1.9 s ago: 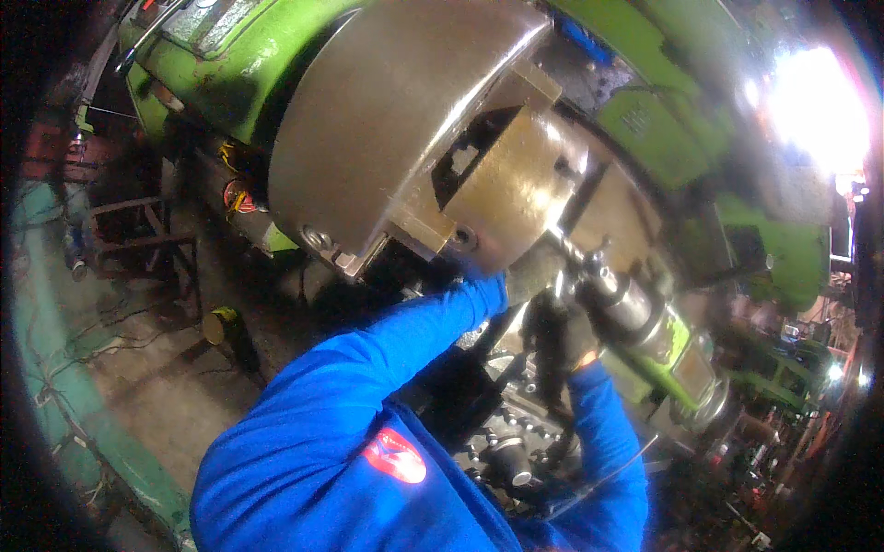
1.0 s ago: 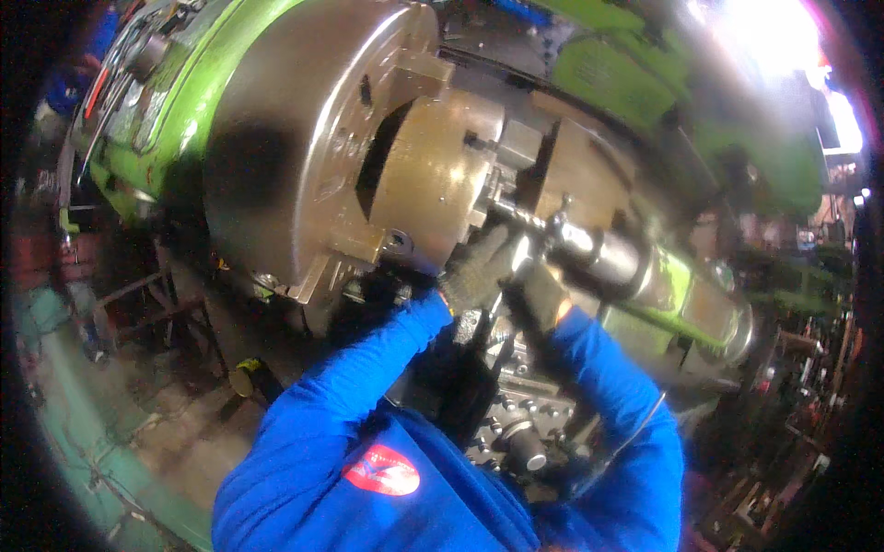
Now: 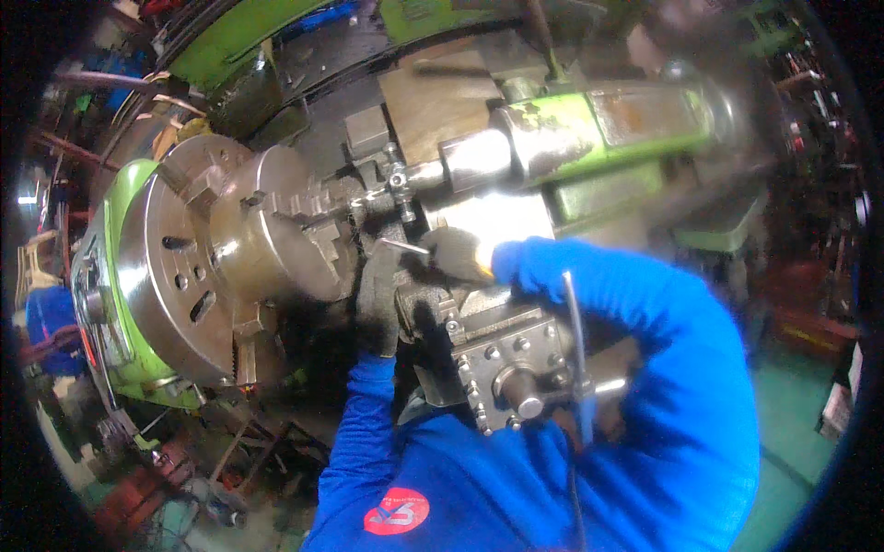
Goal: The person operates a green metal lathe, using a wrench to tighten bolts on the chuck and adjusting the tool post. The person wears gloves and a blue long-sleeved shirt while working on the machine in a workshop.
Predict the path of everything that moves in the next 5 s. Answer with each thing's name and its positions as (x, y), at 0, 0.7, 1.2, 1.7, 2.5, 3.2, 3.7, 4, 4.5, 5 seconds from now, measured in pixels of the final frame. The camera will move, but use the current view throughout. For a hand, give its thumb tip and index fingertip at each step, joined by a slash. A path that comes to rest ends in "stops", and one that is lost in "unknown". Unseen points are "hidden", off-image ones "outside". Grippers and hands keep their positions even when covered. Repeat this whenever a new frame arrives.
silver L-shaped hex key: (406, 247) (559, 64) (565, 66) (575, 62) (573, 60) (573, 61) (573, 61) (575, 62) (576, 61) (566, 38)
left hand: (396, 267)/(391, 248) (424, 206)/(424, 192) (414, 199)/(426, 191) (438, 200)/(449, 187) (415, 183)/(437, 178) (408, 217)/(408, 208) (401, 211)/(403, 197) (398, 203)/(406, 200) (401, 211)/(405, 198) (398, 193)/(410, 190)
right hand: (428, 267)/(429, 267) (566, 86)/(579, 72) (570, 94)/(583, 77) (580, 88)/(592, 62) (575, 80)/(594, 74) (581, 84)/(595, 77) (580, 82)/(593, 73) (580, 83)/(593, 74) (579, 82)/(597, 73) (577, 87)/(581, 48)

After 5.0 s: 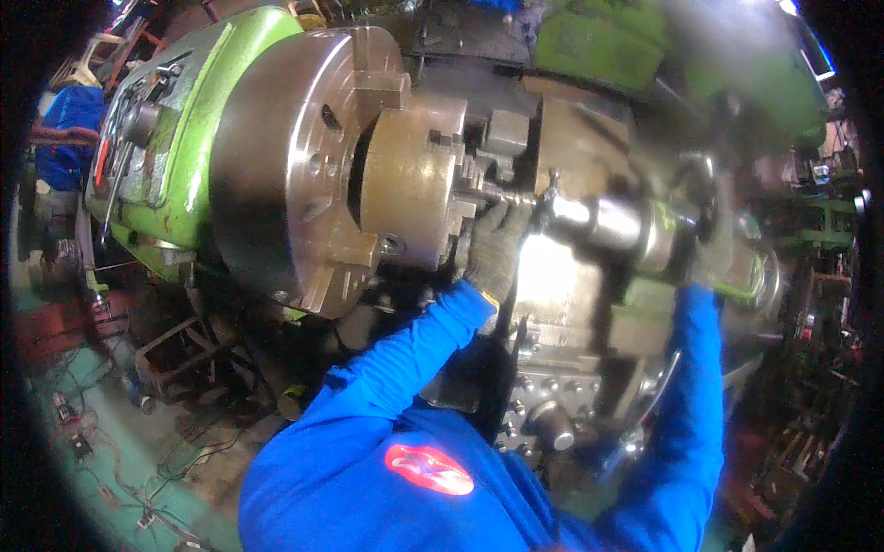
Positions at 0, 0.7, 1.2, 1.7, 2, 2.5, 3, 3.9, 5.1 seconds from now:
silver L-shaped hex key: (710, 171) (543, 146) (515, 163) stops
left hand: (527, 208)/(536, 211) (511, 219)/(520, 208) (504, 224)/(515, 210) (502, 224)/(513, 208) (519, 216)/(536, 204) (540, 220)/(557, 200) (549, 219)/(561, 199) (556, 230)/(560, 204) (528, 274)/(533, 260)
right hand: (697, 211)/(714, 184) (539, 215)/(549, 171) (532, 211)/(535, 184) (530, 212)/(535, 189) (528, 212)/(538, 194) (530, 211)/(525, 184) (529, 207)/(506, 168) (530, 208)/(505, 172) (537, 205)/(529, 183)

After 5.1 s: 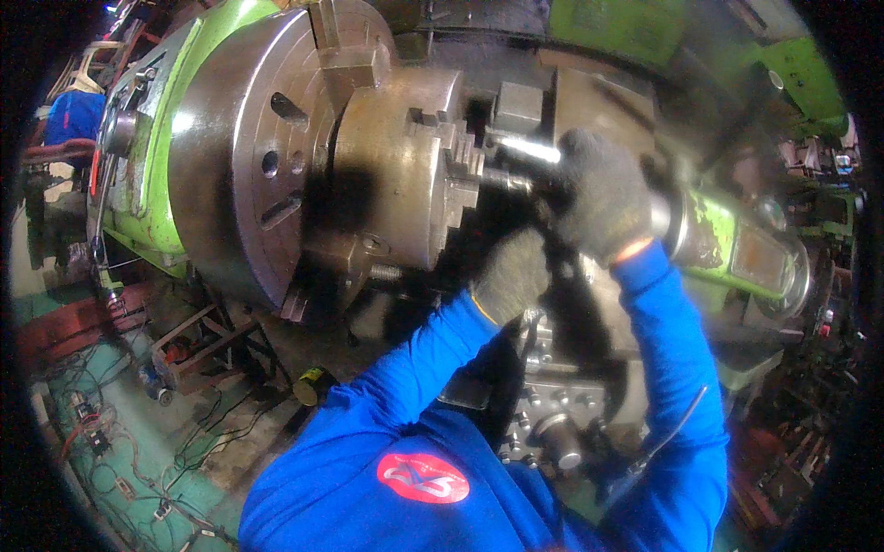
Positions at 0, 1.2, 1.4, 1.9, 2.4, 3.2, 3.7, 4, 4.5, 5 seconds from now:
silver L-shaped hex key: (528, 148) (527, 148) (527, 147) (527, 147) (534, 144) (556, 109) stops
left hand: (544, 263)/(549, 247) (545, 268)/(547, 244) (543, 266)/(544, 241) (526, 190)/(562, 184) (527, 213)/(526, 191) (533, 208)/(532, 181) (534, 208)/(530, 181) (538, 218)/(528, 188) (552, 220)/(566, 235) (550, 217)/(566, 237)
right hand: (551, 191)/(542, 165) (543, 198)/(562, 165) (545, 194)/(557, 167) (551, 195)/(541, 168) (552, 199)/(552, 167) (575, 152)/(572, 146) (585, 154)/(582, 144) stops

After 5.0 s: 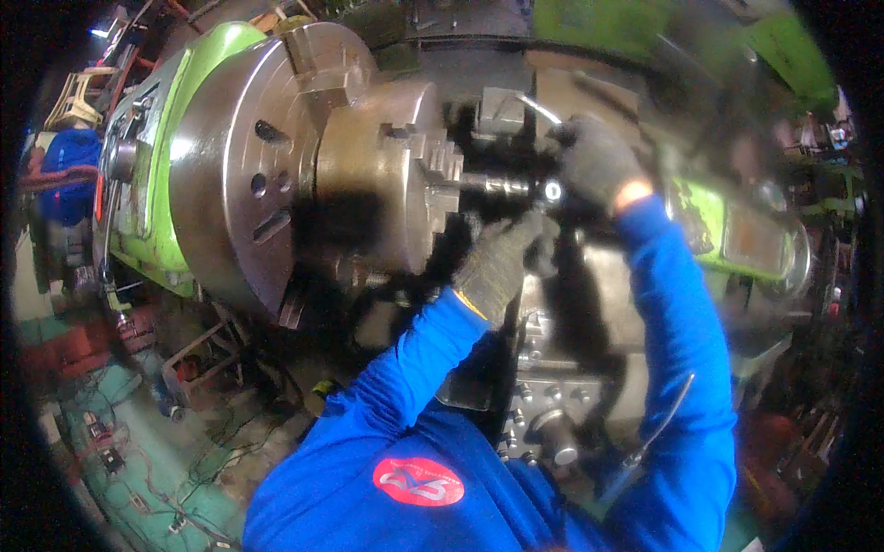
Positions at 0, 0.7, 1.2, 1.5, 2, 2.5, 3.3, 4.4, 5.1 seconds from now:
silver L-shaped hex key: (539, 108) (532, 104) (548, 96) (561, 93) (562, 91) (564, 93) (566, 90) (550, 87) (566, 89)
left hand: (535, 216)/(554, 234) (520, 211)/(536, 226) (505, 204)/(532, 216) (508, 202)/(524, 209) (533, 225)/(533, 218) (523, 224)/(530, 208) (545, 234)/(543, 199) (490, 168)/(508, 171) (518, 210)/(536, 206)
right hand: (566, 147)/(565, 143) (546, 143)/(558, 146) (549, 130)/(562, 134) (551, 128)/(574, 131) (552, 127)/(576, 137) (553, 127)/(576, 134) (554, 125)/(578, 135) (552, 120)/(554, 133) (560, 120)/(572, 129)

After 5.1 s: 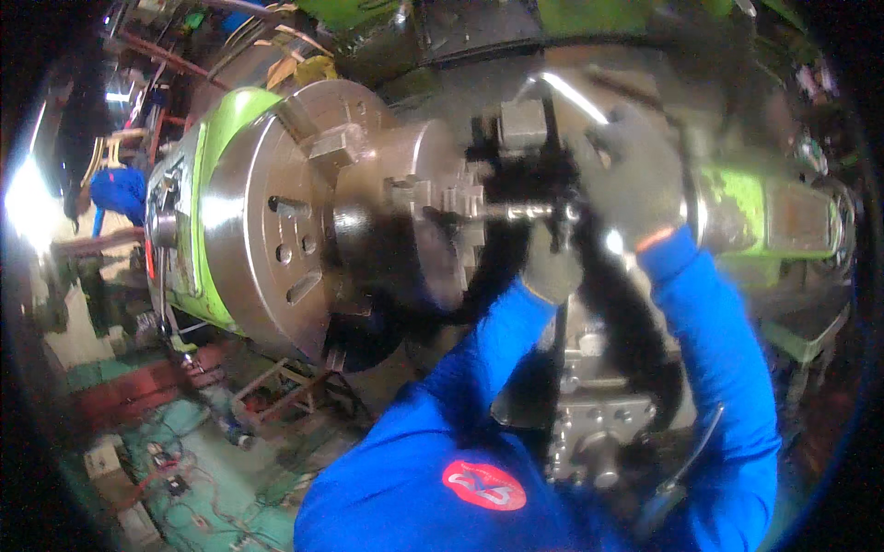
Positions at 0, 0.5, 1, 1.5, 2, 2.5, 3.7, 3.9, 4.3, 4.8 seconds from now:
silver L-shaped hex key: (575, 97) (594, 94) (590, 91) (555, 84) (570, 79) (562, 73) (418, 479) (450, 484) (423, 393) hidden
left hand: (556, 226)/(575, 219) (598, 237)/(597, 211) (565, 274)/(556, 258) (330, 332)/(329, 317) (228, 229)/(197, 215) (238, 238)/(221, 210) (420, 458)/(436, 433) (417, 411)/(432, 417) (377, 416)/(374, 397) (304, 210)/(257, 153)
right hand: (574, 132)/(591, 138) (588, 138)/(605, 136) (586, 133)/(603, 136) (566, 131)/(576, 135) (578, 128)/(579, 128) (577, 137)/(567, 135) (420, 520)/(419, 497) (427, 515)/(425, 474) (432, 405)/(436, 369) (534, 241)/(540, 230)

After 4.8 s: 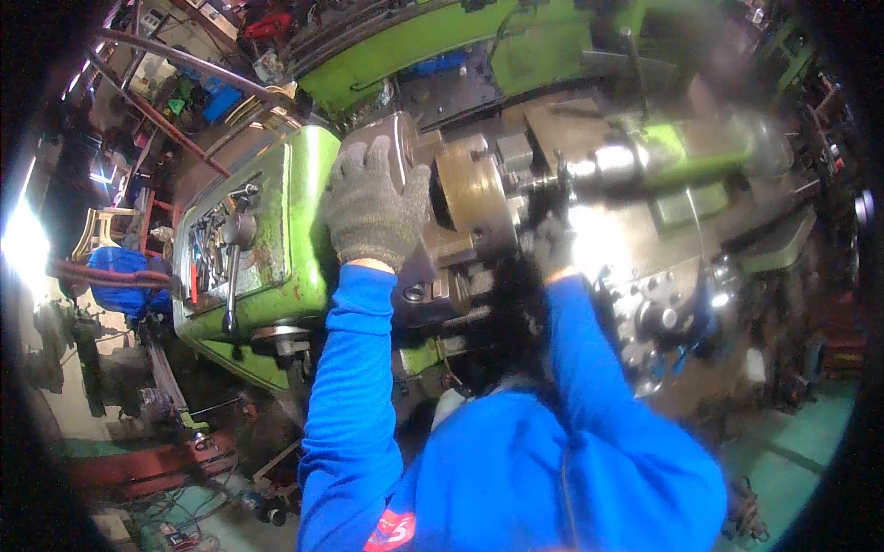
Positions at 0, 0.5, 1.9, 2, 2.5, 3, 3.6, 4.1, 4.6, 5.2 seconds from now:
silver L-shaped hex key: hidden hidden hidden hidden hidden hidden hidden hidden (540, 242) (645, 383)
right hand: (542, 226)/(544, 216) (551, 192)/(562, 174) (551, 181)/(555, 169) (537, 185)/(550, 167) (552, 196)/(572, 182) (549, 199)/(566, 200) (555, 208)/(575, 194) (559, 201)/(564, 199) (556, 245)/(551, 237) (609, 352)/(613, 340)

